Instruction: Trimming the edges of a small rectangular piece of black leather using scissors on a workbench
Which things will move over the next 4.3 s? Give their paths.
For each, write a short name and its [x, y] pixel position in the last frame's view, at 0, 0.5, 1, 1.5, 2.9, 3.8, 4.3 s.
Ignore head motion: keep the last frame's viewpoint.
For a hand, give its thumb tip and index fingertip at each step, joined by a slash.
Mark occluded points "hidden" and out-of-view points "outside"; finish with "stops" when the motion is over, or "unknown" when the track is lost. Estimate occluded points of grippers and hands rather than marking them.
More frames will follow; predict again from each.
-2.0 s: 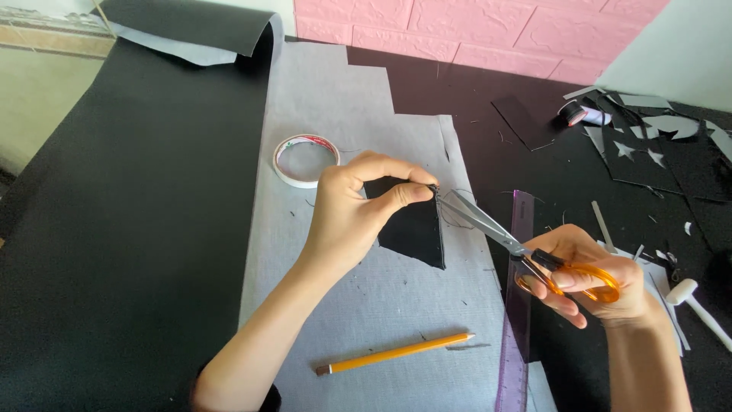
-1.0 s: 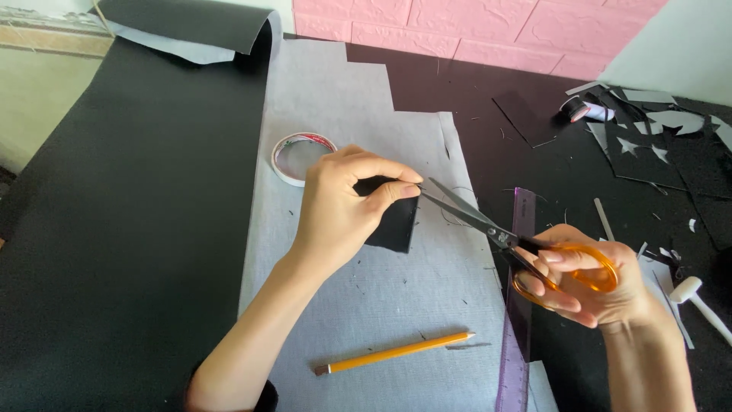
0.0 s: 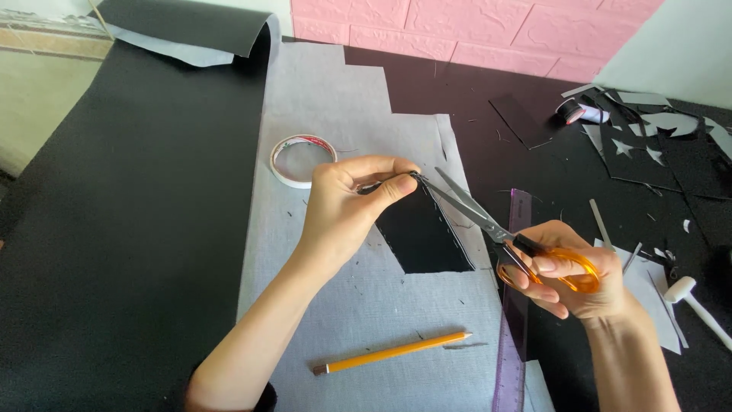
small stitched black leather piece: [419, 225] [420, 227] [414, 227] [429, 240] [410, 234] [398, 238] [400, 232]
orange-handled scissors: [504, 237] [497, 244] [490, 247] [533, 248] [528, 254] [527, 254] [518, 249]
left hand: [417, 181]/[417, 168] [416, 182]/[417, 171] [417, 184]/[418, 175] [436, 198]/[440, 194] [429, 194]/[429, 191] [429, 205]/[429, 199] [421, 195]/[422, 188]
right hand: [536, 264]/[521, 285] [524, 272]/[519, 289] [508, 283]/[517, 290] [567, 285]/[542, 294] [558, 288]/[548, 299] [559, 282]/[553, 302] [542, 274]/[535, 295]

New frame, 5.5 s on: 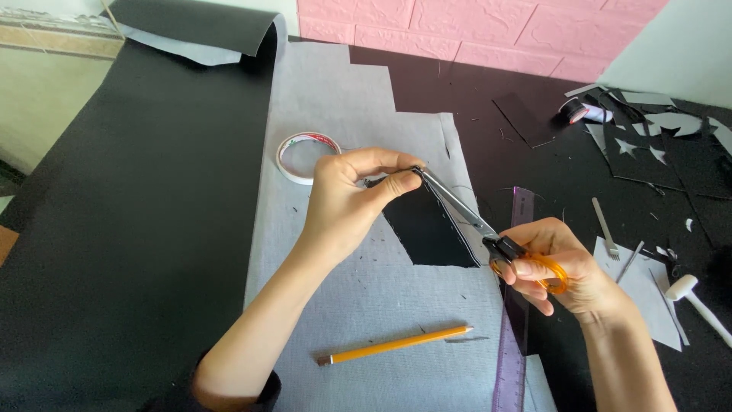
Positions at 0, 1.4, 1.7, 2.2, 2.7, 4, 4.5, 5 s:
small stitched black leather piece: [423, 221] [425, 229] [424, 233] [437, 247] [436, 257] [438, 263] [439, 265] [434, 261]
orange-handled scissors: [491, 236] [547, 192] [546, 199] stops
left hand: [421, 176]/[422, 167] [420, 171]/[430, 169] [426, 176]/[434, 174] [454, 206]/[459, 200] [463, 216]/[467, 215] [459, 214]/[462, 213] [462, 218]/[467, 219] [452, 209]/[459, 209]
right hand: [513, 267]/[510, 283] [558, 210]/[552, 214] [555, 210]/[558, 192] [473, 224]/[465, 205] [475, 226]/[467, 224] [478, 229]/[462, 234] [471, 231]/[475, 233] [524, 198]/[516, 207]

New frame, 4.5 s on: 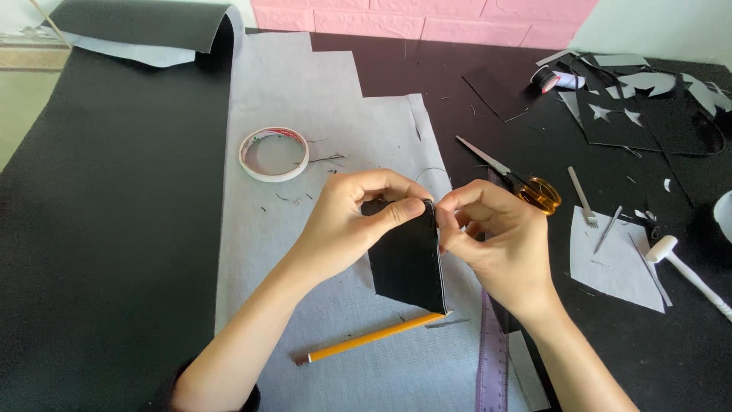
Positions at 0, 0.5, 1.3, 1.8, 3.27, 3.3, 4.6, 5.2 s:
small stitched black leather piece: [406, 254] [400, 251] [412, 270] [416, 251] [443, 207] [443, 202] [441, 205] [428, 235]
left hand: [424, 204]/[430, 203] [413, 195]/[421, 194] [433, 217]/[438, 212] [423, 205]/[424, 203] [421, 203]/[422, 194] [422, 204]/[424, 193] [429, 216]/[418, 225] [414, 226]/[392, 235]
right hand: [437, 216]/[441, 217] [485, 176]/[480, 187] [452, 212]/[462, 221] [467, 197]/[465, 210] [445, 209]/[452, 214] [447, 205]/[453, 214] [445, 213]/[458, 222] [430, 227]/[433, 229]

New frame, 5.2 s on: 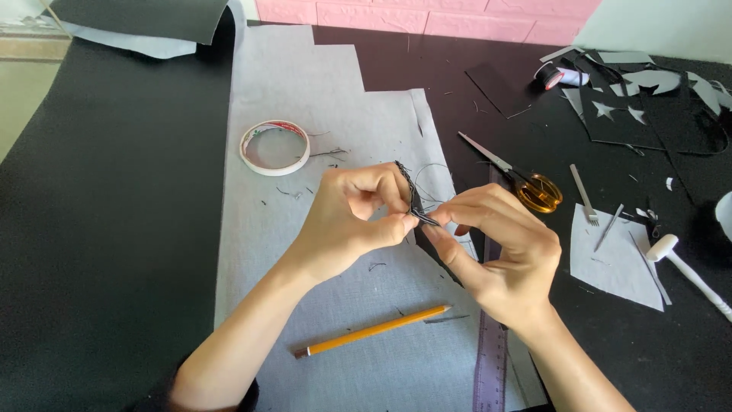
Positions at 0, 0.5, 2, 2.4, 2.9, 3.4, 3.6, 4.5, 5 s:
small stitched black leather piece: [428, 231] [444, 218] [456, 187] [454, 190] [476, 181] [451, 238] [449, 238] [431, 248] [428, 234]
left hand: [413, 222]/[391, 231] [404, 229]/[388, 236] [428, 208]/[443, 192] [411, 213]/[429, 224] [426, 213]/[427, 234] [406, 182]/[412, 193] [409, 177]/[421, 190] [429, 195]/[441, 198] [429, 195]/[435, 188]
right hand: [430, 223]/[433, 225] [474, 200]/[482, 189] [468, 176]/[446, 194] [475, 179]/[452, 196] [486, 175]/[454, 207] [456, 202]/[452, 207] [458, 192]/[459, 196] [456, 194]/[443, 209] [454, 193]/[446, 188]

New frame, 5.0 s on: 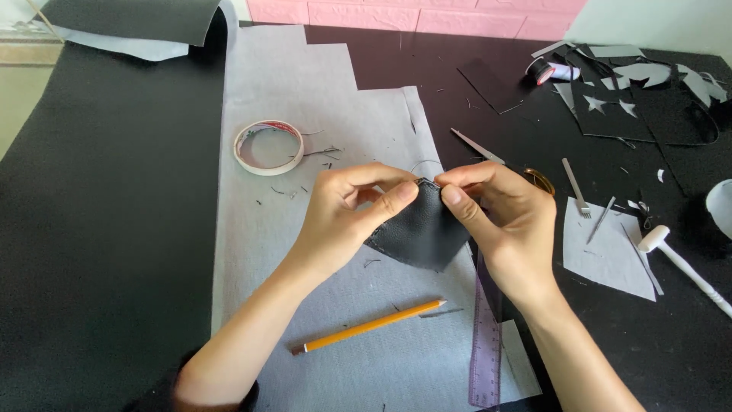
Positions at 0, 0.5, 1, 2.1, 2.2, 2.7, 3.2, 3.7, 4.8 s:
small stitched black leather piece: [420, 228] [411, 230] [406, 225] [374, 160] [375, 160] [366, 153] [357, 144] [354, 135] [385, 149]
orange-handled scissors: [495, 159] [495, 159] [495, 159] [495, 159] [495, 159] [495, 159] [495, 159] [543, 142] [513, 139]
left hand: [419, 189]/[426, 183] [427, 194]/[430, 189] [423, 200]/[427, 182] [418, 186]/[410, 203] [417, 187]/[411, 201] [387, 167]/[400, 199] [356, 144]/[363, 175] [371, 156]/[378, 188] [421, 206]/[430, 223]
right hand: [444, 186]/[437, 182] [436, 190]/[439, 186] [448, 189]/[455, 182] [440, 194]/[449, 189] [439, 195]/[444, 190] [454, 183]/[457, 190] [539, 174]/[544, 175] [532, 172]/[539, 168] [429, 204]/[435, 219]

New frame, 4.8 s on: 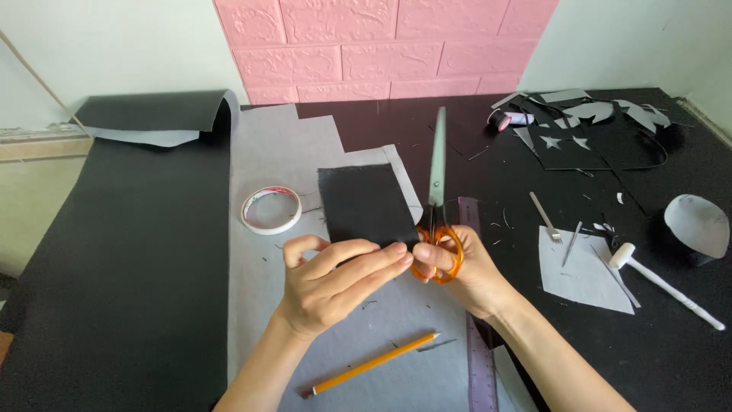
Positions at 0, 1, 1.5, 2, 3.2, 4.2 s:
small stitched black leather piece: [366, 207] [394, 267] [394, 260] [379, 256] [378, 253] [388, 255]
orange-handled scissors: [436, 204] [476, 185] [443, 215] [445, 213] [434, 219] [425, 224]
left hand: [397, 252]/[406, 265] [395, 243]/[381, 246] [389, 232]/[387, 235] [371, 222]/[374, 221] [365, 217]/[373, 217] [370, 218]/[376, 213]
right hand: [410, 247]/[418, 260] [440, 216]/[437, 215] [460, 223]/[460, 204] [478, 230]/[479, 196] [486, 217]/[484, 193] [476, 215]/[471, 201]

